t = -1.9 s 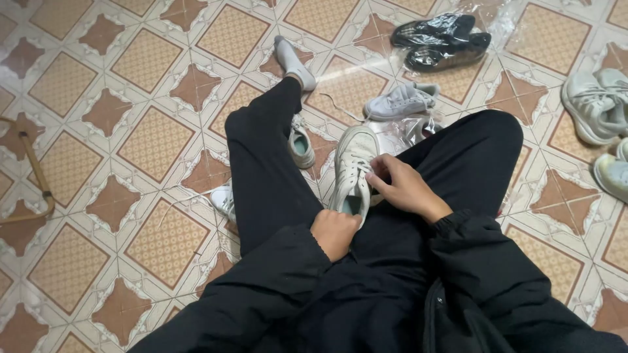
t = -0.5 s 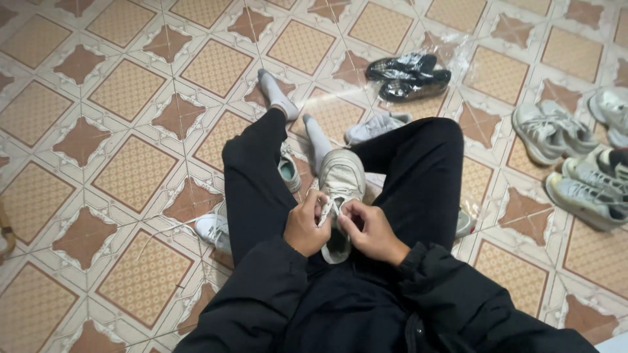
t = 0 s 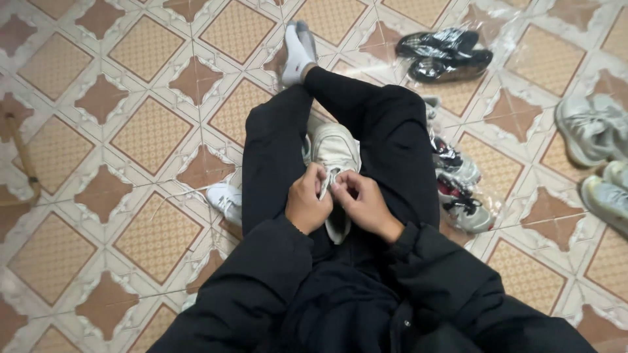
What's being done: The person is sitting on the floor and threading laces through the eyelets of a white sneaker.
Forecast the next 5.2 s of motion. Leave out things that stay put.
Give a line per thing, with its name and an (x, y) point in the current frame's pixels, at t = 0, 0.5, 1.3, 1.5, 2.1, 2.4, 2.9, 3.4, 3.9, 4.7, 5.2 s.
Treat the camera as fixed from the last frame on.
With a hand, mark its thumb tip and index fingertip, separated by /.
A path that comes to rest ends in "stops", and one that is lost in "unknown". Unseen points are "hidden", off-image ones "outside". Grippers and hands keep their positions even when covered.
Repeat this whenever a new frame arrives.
left hand: (322, 191)/(324, 180) (318, 195)/(325, 205) (326, 203)/(336, 218) (323, 199)/(332, 213) (319, 196)/(329, 211) (320, 194)/(329, 209) (319, 194)/(331, 208) (320, 195)/(330, 207) (339, 196)/(333, 178) (329, 176)/(329, 175) (328, 179)/(326, 179)
right hand: (335, 187)/(335, 190) (342, 180)/(340, 174) (341, 179)/(339, 177) (341, 174)/(341, 174) (346, 170)/(338, 173) (346, 172)/(340, 173) (342, 175)/(345, 176) (342, 174)/(345, 171) (340, 184)/(340, 178) (338, 185)/(339, 180) (336, 184)/(335, 184)

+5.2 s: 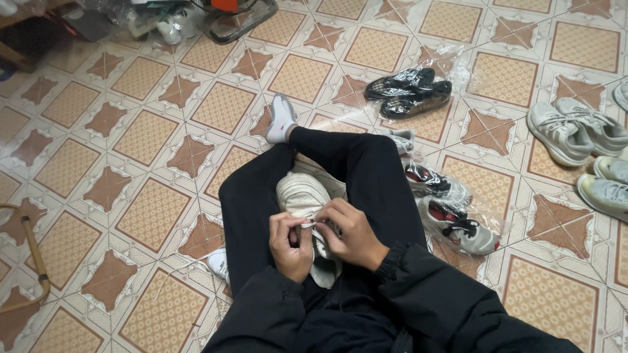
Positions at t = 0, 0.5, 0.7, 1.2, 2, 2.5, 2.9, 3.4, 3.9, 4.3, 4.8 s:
left hand: (307, 219)/(307, 220) (312, 226)/(312, 218) (308, 225)/(307, 216) (301, 219)/(300, 215) (302, 224)/(303, 215) (300, 224)/(298, 220) (306, 228)/(304, 223) (308, 227)/(307, 229) (309, 224)/(308, 230) (306, 219)/(309, 233) (298, 215)/(301, 230)

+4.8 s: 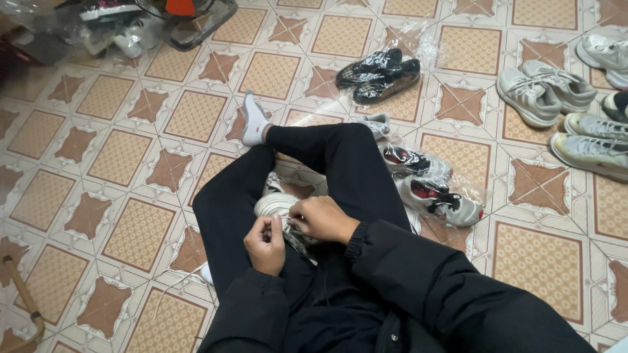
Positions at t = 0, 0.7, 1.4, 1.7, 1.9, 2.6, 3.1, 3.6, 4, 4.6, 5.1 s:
white sneaker: (285, 220) (286, 217) (292, 229) (294, 216) (297, 227) (298, 233) (297, 238) (296, 242) (300, 244) (298, 223) (299, 221)
white shoelace: (285, 222) (281, 219) (281, 225) (282, 225) (282, 223) (286, 220) (285, 225) (284, 224) (286, 225) (291, 209) (295, 201)
left hand: (275, 215)/(280, 229) (279, 216)/(281, 228) (269, 212)/(277, 231) (268, 212)/(275, 229) (268, 211)/(275, 227) (280, 213)/(284, 222) (275, 213)/(283, 223) (276, 215)/(284, 226) (280, 219)/(287, 232) (274, 215)/(278, 213) (294, 230)/(288, 230)
right hand: (295, 222)/(297, 222) (291, 220)/(293, 222) (289, 227)/(289, 227) (293, 231)/(292, 231) (291, 227)/(292, 226) (286, 221)/(286, 226) (292, 230)/(296, 229) (285, 230)/(291, 228) (289, 233)/(297, 230) (288, 208)/(287, 213) (298, 199)/(293, 202)

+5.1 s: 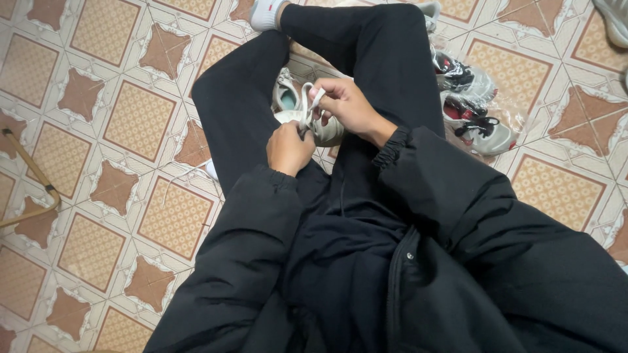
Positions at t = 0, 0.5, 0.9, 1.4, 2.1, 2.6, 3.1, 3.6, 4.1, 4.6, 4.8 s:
white sneaker: (314, 125) (311, 102) (305, 101) (305, 116) (295, 116) (296, 115) stops
white shoelace: (311, 100) (323, 88) (333, 77) (337, 91) (308, 117) stops
left hand: (307, 134)/(300, 133) (314, 121)/(306, 99) (311, 115)/(295, 88) (302, 117)/(303, 116) stops
right hand: (315, 98)/(309, 102) (330, 90)/(323, 91) (341, 81)/(336, 78) (344, 81)/(341, 92) (316, 122)/(311, 119) (319, 129)/(314, 116) (322, 124)/(323, 126) (315, 113)/(320, 113) (309, 114)/(321, 112) (317, 114)/(324, 114) (324, 112)/(326, 116)

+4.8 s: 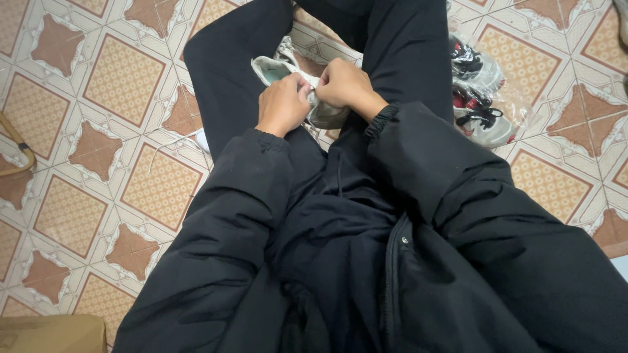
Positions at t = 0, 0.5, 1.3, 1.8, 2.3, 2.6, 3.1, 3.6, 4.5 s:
white sneaker: (302, 91) (300, 77) (302, 83) (307, 89) (306, 92) (315, 104) (316, 98) (321, 107) (313, 109)
white shoelace: (312, 91) (316, 84) (311, 90) (312, 80) (307, 79) (302, 81) (306, 78) (315, 84) (303, 89)
left hand: (304, 91)/(302, 94) (313, 85)/(312, 88) (307, 80)/(313, 82) (304, 67)/(316, 84) (301, 70)/(310, 95) (293, 64)/(306, 87) (302, 70)/(308, 83) (314, 82)/(318, 93) (302, 71)/(304, 89)
right hand: (327, 89)/(328, 94) (326, 87)/(330, 92) (321, 88)/(322, 85) (323, 74)/(318, 84) (310, 75)/(313, 86) (303, 79)/(305, 87) (310, 78)/(312, 91) (314, 74)/(313, 88) (305, 86)/(305, 94)

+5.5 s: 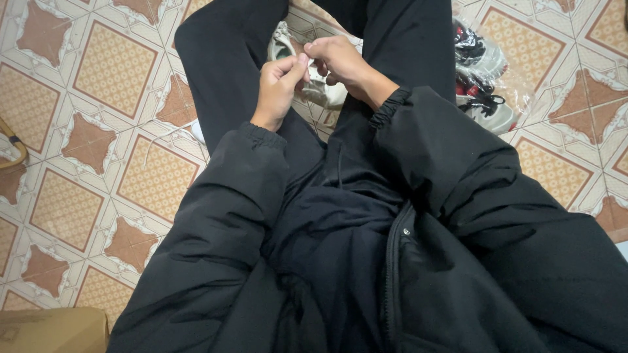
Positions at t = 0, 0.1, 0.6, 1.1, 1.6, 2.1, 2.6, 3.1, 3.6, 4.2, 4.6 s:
white sneaker: (316, 88) (315, 91) (309, 99) (306, 78) (311, 92) stops
white shoelace: (305, 59) (306, 51) (301, 40) (318, 43) (343, 55) (340, 43) (311, 76) (312, 79) (318, 46) (317, 77) (313, 75)
left hand: (303, 59)/(307, 83) (304, 59)/(308, 85) (290, 52)/(310, 61) (320, 79)/(316, 83) (315, 92)/(301, 86) (299, 88)/(301, 87) stops
right hand: (308, 46)/(308, 63) (308, 43)/(309, 60) (304, 43)/(306, 63) (329, 29)/(323, 51) (393, 12)/(379, 39) (382, 7)/(357, 1) (321, 80)/(314, 76) (326, 89)/(323, 83) (323, 26)/(324, 33) (332, 51)/(328, 48) (328, 84)/(323, 82)

